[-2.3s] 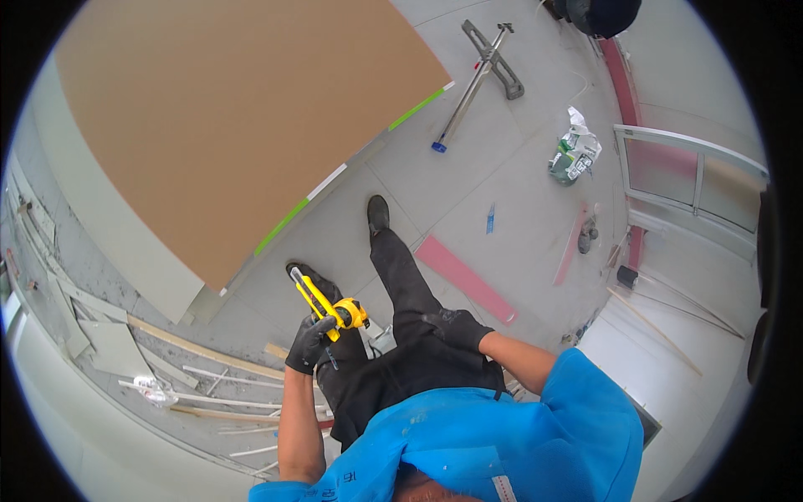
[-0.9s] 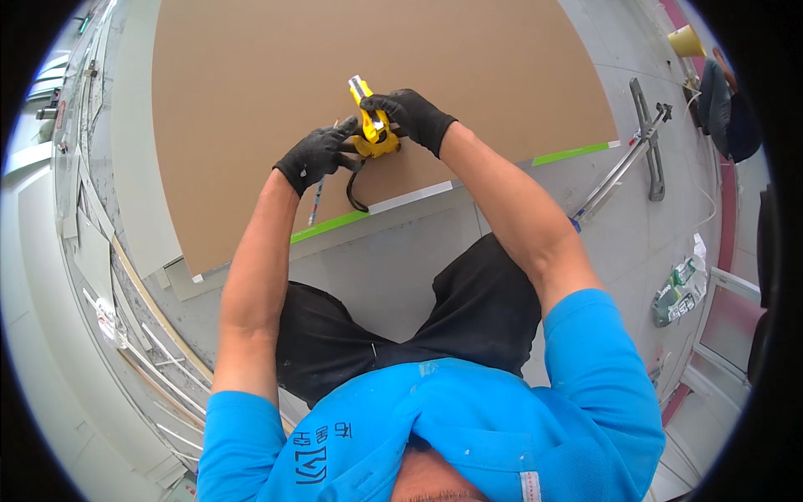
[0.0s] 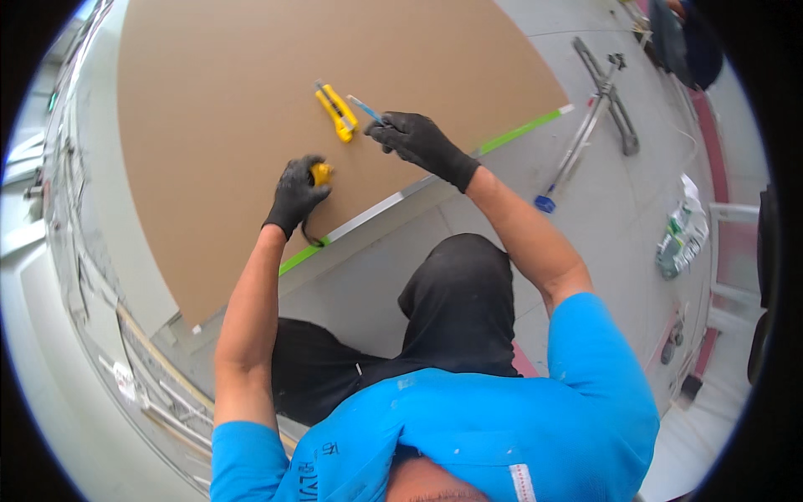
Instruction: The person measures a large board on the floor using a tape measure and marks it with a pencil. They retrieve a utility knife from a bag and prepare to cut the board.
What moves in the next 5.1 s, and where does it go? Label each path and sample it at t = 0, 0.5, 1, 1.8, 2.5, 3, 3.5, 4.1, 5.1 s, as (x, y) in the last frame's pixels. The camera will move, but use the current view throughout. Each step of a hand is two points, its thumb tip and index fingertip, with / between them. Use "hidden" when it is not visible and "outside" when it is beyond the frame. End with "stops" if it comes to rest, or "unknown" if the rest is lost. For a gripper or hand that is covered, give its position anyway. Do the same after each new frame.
yellow tape measure: (319, 174) (333, 178) (355, 187) (302, 234) (233, 312) (239, 314) (245, 311) stops
blue patterned pencil: (369, 112) (341, 124) (363, 147) (530, 104) (394, 84) (283, 161) (316, 197) (317, 208) (314, 201)
left hand: (325, 189)/(321, 159) (314, 157)/(348, 157) (356, 169)/(368, 153) (323, 206)/(318, 222) (242, 285)/(240, 292) (244, 290)/(249, 285) stops
right hand: (367, 136)/(365, 132) (344, 159)/(335, 144) (368, 180)/(379, 167) (513, 109)/(509, 123) (384, 76)/(367, 66) (275, 181)/(275, 189) (296, 221)/(299, 221) (294, 235)/(299, 235) (289, 224)/(296, 218)

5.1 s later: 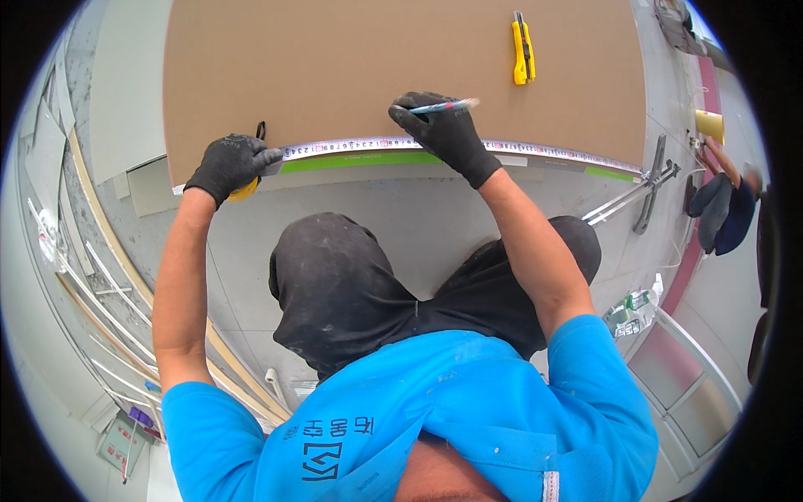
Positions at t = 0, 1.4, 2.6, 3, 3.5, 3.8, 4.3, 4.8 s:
yellow tape measure: (245, 186) (245, 186) (395, 165) (550, 192) (595, 203) (605, 202) (592, 192) (592, 188)
blue patterned pencil: (438, 108) (427, 114) (504, 60) (517, 114) (572, 153) (581, 159) (561, 147) (559, 142)
left hand: (264, 158)/(266, 157) (273, 156)/(259, 158) (423, 106)/(433, 130) (178, 162)/(186, 151) (156, 160)/(161, 155) (168, 152)/(168, 149) (162, 160)/(165, 165) (164, 165)/(165, 173)
right hand: (393, 112)/(397, 109) (382, 126)/(383, 126) (456, 83)/(436, 80) (504, 142)/(511, 161) (571, 166)/(576, 175) (581, 163)/(584, 167) (574, 158)/(574, 152) (574, 156)/(574, 151)

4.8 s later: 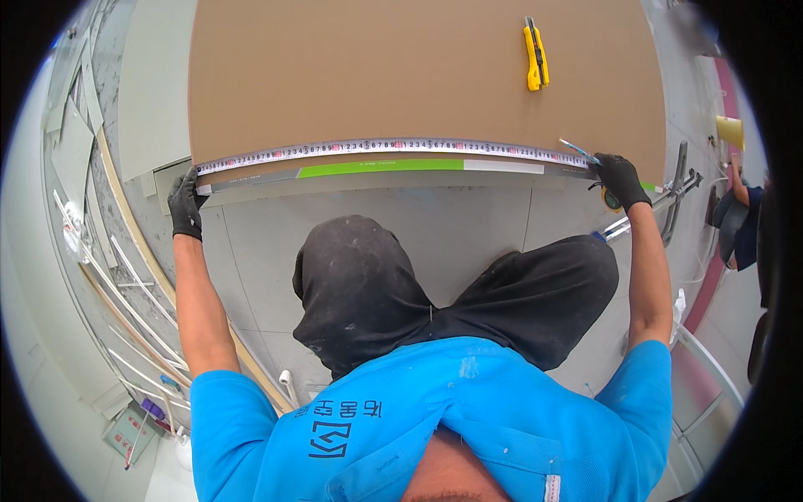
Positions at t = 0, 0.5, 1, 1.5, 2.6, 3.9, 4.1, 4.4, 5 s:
yellow tape measure: (611, 196) (611, 196) (611, 196) (609, 197) (623, 204) (281, 119) (176, 106) (184, 97) (168, 108)
blue patterned pencil: (580, 151) (581, 153) (581, 152) (579, 150) (603, 143) (276, 32) (375, 1) (505, 56) (324, 109)
left hand: (191, 167)/(191, 174) (192, 171)/(193, 178) (192, 170)/(194, 173) (192, 168)/(195, 168) (186, 161)/(193, 160) (262, 103)/(287, 89) (190, 97)/(188, 93) (194, 100)/(175, 87) (293, 91)/(318, 92)
right hand: (595, 165)/(596, 160) (597, 167)/(596, 160) (596, 166)/(596, 159) (594, 162)/(594, 158) (606, 163)/(605, 164) (281, 68)/(294, 73) (376, 37)/(379, 60) (516, 85)/(505, 103) (373, 129)/(369, 130)

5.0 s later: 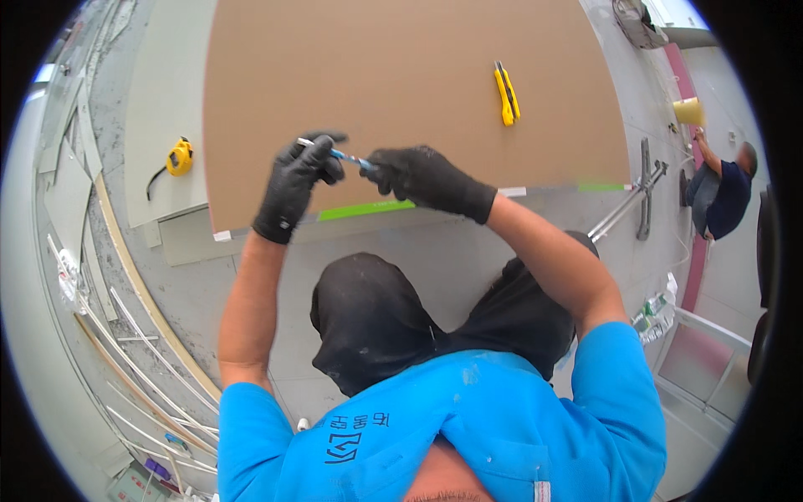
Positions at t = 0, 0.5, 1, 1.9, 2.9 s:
yellow utility knife: (506, 94) (506, 94) (506, 94) (462, 96) (180, 125)
blue patterned pencil: (341, 156) (384, 108) (307, 443) hidden hidden
left hand: (316, 139)/(335, 141) (349, 151)/(374, 144) (377, 342)/(383, 247) (138, 191)/(137, 167) (211, 161)/(188, 147)
right hand: (385, 172)/(380, 174) (396, 158)/(385, 133) (591, 138)/(576, 122) (450, 102)/(465, 89) (578, 243)/(584, 256)

